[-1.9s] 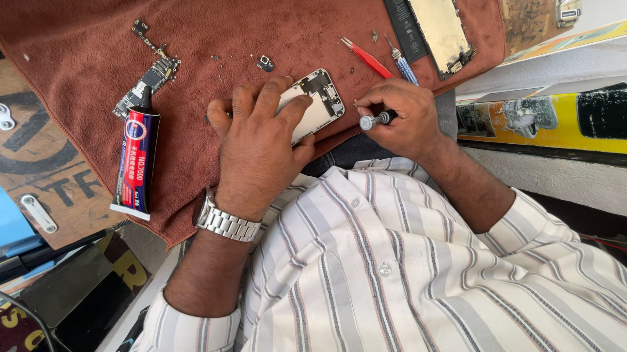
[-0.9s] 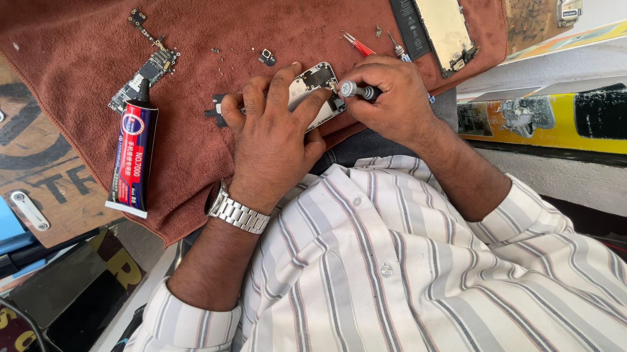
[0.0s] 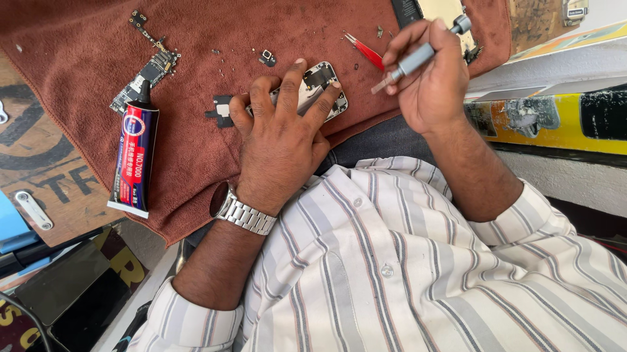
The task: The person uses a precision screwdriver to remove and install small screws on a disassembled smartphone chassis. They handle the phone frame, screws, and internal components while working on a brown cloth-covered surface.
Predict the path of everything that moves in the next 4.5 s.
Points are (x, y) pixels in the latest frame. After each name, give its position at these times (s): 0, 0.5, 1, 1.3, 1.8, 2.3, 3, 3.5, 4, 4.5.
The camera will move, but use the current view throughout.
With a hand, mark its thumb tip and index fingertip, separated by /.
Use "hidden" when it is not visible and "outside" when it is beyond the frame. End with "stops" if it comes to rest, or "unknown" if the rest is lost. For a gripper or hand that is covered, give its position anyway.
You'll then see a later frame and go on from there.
grey precision screwdriver: (419, 56) (402, 30) (406, 26) (401, 62) (382, 82) (372, 95) (394, 57) (395, 55) (396, 54) (387, 63)
left hand: (313, 134)/(335, 90) (314, 135)/(334, 88) (314, 134)/(327, 86) (323, 118)/(318, 103) (332, 122)/(325, 116) (330, 127)/(323, 119) (335, 130)/(331, 98) (333, 118)/(324, 83) (333, 101)/(327, 88) (333, 101)/(328, 89)
right hand: (440, 25)/(403, 41) (375, 34)/(388, 17) (380, 33)/(393, 16) (389, 66)/(415, 28) (371, 92)/(401, 46) (358, 109)/(392, 57) (376, 69)/(444, 23) (378, 67)/(446, 19) (381, 64)/(443, 18) (366, 79)/(425, 31)

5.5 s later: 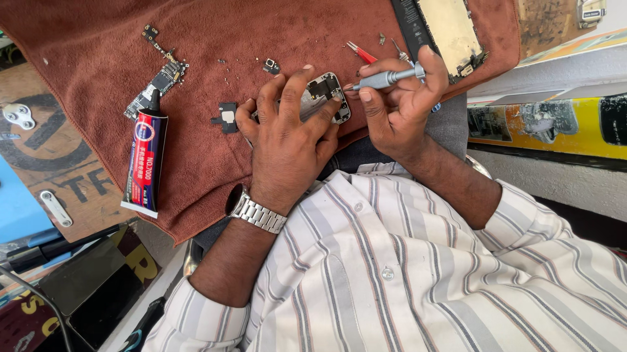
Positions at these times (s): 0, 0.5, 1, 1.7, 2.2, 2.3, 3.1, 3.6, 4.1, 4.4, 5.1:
grey precision screwdriver: (384, 79) (379, 83) (346, 103) (345, 91) (344, 89) (341, 93) (349, 78) (354, 68) (354, 83) (423, 36) (383, 54)
left hand: (336, 129)/(337, 105) (334, 129)/(335, 104) (332, 129)/(332, 102) (332, 129)/(330, 108) (333, 132)/(330, 109) (334, 134)/(330, 109) (334, 132)/(330, 110) (334, 132)/(320, 102) (332, 132)/(327, 107) stops
right hand: (365, 93)/(421, 51) (361, 95)/(411, 56) (346, 111)/(359, 101) (356, 89)/(333, 59) (349, 94)/(329, 61) (346, 95)/(322, 67) (345, 106)/(328, 84) (339, 85)/(344, 42) (344, 96)/(359, 61) (400, 45)/(464, 8) (364, 60)/(400, 33)

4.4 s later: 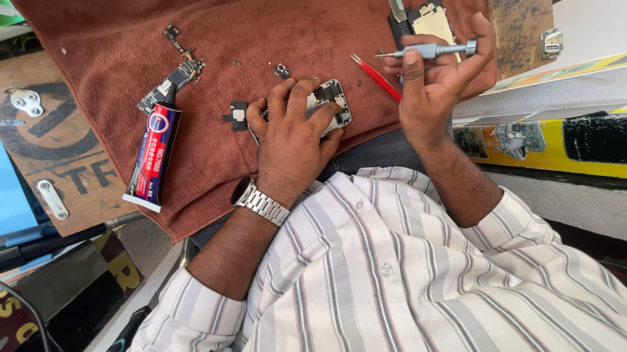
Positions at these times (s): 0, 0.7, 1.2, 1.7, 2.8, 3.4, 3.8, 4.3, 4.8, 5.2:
grey precision screwdriver: (425, 51) (388, 65) (398, 64) (381, 86) (388, 86) (384, 91) (378, 93) (369, 99) (355, 102) (353, 102)
left hand: (337, 136)/(336, 111) (339, 137)/(336, 113) (339, 137)/(335, 114) (332, 121)/(328, 106) (340, 131)/(330, 100) stops
right hand: (404, 58)/(463, 28) (369, 69)/(406, 46) (381, 69)/(425, 42) (371, 84)/(404, 51) (371, 97)/(422, 57) (369, 99)/(415, 63) (362, 103)/(403, 67) (354, 97)/(365, 92) (366, 105)/(351, 78) (360, 98)/(353, 69)

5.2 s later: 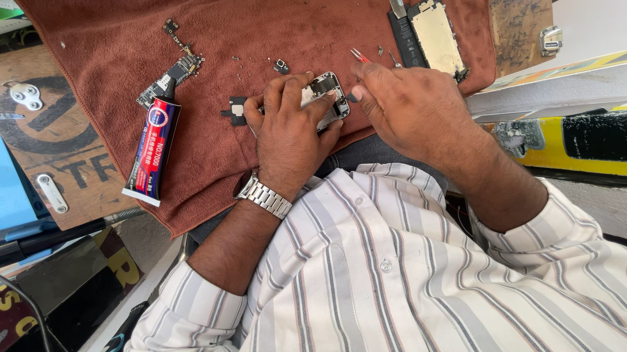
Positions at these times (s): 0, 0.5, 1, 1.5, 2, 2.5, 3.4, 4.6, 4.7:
grey precision screwdriver: (354, 96) (355, 92) (357, 90) (353, 95) (350, 96) (365, 84) (380, 77) (354, 88) (353, 86)
right hand: (361, 92)/(354, 63) (361, 88)/(350, 65) (360, 92)/(353, 65) (356, 89)/(355, 86) (351, 86)/(358, 84) (349, 95)/(367, 54) (360, 85)/(398, 51) (351, 100)/(364, 73) (350, 98)/(361, 70)

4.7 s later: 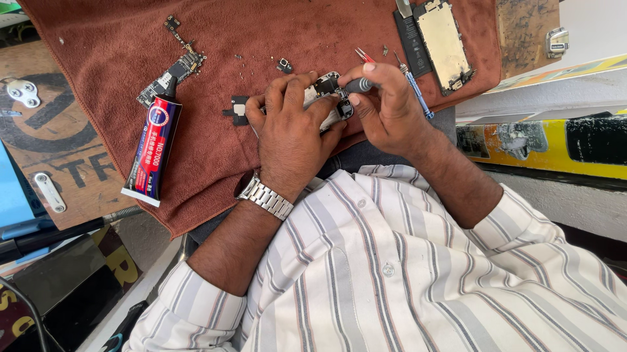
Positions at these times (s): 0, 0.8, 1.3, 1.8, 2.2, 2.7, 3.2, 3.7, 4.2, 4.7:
grey precision screwdriver: (357, 86) (354, 87) (378, 68) (386, 68) (390, 64) (389, 65) (387, 65) (436, 35) (410, 15) (398, 21)
open smartphone chassis: (300, 108) (300, 106) (300, 106) (304, 112) (307, 109) (307, 108) (305, 110) (314, 109) (328, 101) (315, 106)
left hand: (339, 130)/(331, 103) (338, 127)/(332, 101) (335, 127)/(335, 97) (294, 144)/(299, 78) (329, 130)/(316, 58) (336, 131)/(327, 64) (313, 144)/(294, 80) (321, 142)/(305, 74) (364, 142)/(348, 142) (197, 107)/(187, 80)
right hand: (353, 98)/(366, 70) (344, 94)/(360, 72) (361, 76)/(402, 39) (369, 77)/(416, 40) (373, 72)/(419, 38) (372, 72)/(417, 38) (369, 73)/(414, 38) (421, 49)/(485, 4) (402, 30)/(421, 34) (439, 34)/(453, 27)

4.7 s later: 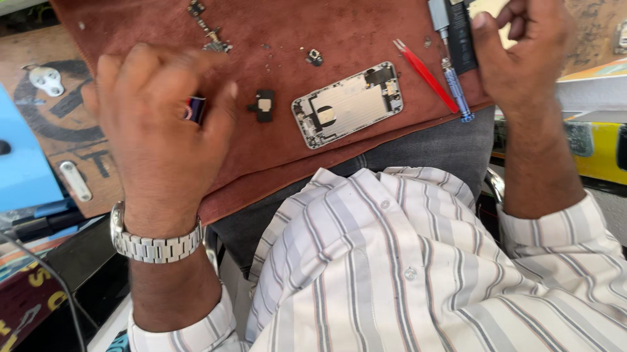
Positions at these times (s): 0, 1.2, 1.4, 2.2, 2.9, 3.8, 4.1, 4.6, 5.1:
open smartphone chassis: (347, 105) (355, 94) (353, 96) (348, 99) stops
black speaker module: (263, 105) (371, 131) (394, 102) (396, 91) (389, 97) (402, 89) (409, 86) (381, 81) (377, 81)
left hand: (231, 100)/(223, 74) (362, 146)/(385, 105) (367, 141)/(380, 91) (368, 138)/(373, 85) (366, 137)/(369, 89) (365, 139)/(358, 100) stops
right hand: (482, 31)/(499, 24) (386, 132)/(388, 126) (402, 109)/(409, 106) (403, 103)/(409, 83) (402, 103)/(399, 82) (413, 99)/(411, 77) (419, 95)/(418, 75) (394, 92)/(392, 72) (389, 91)/(389, 71)

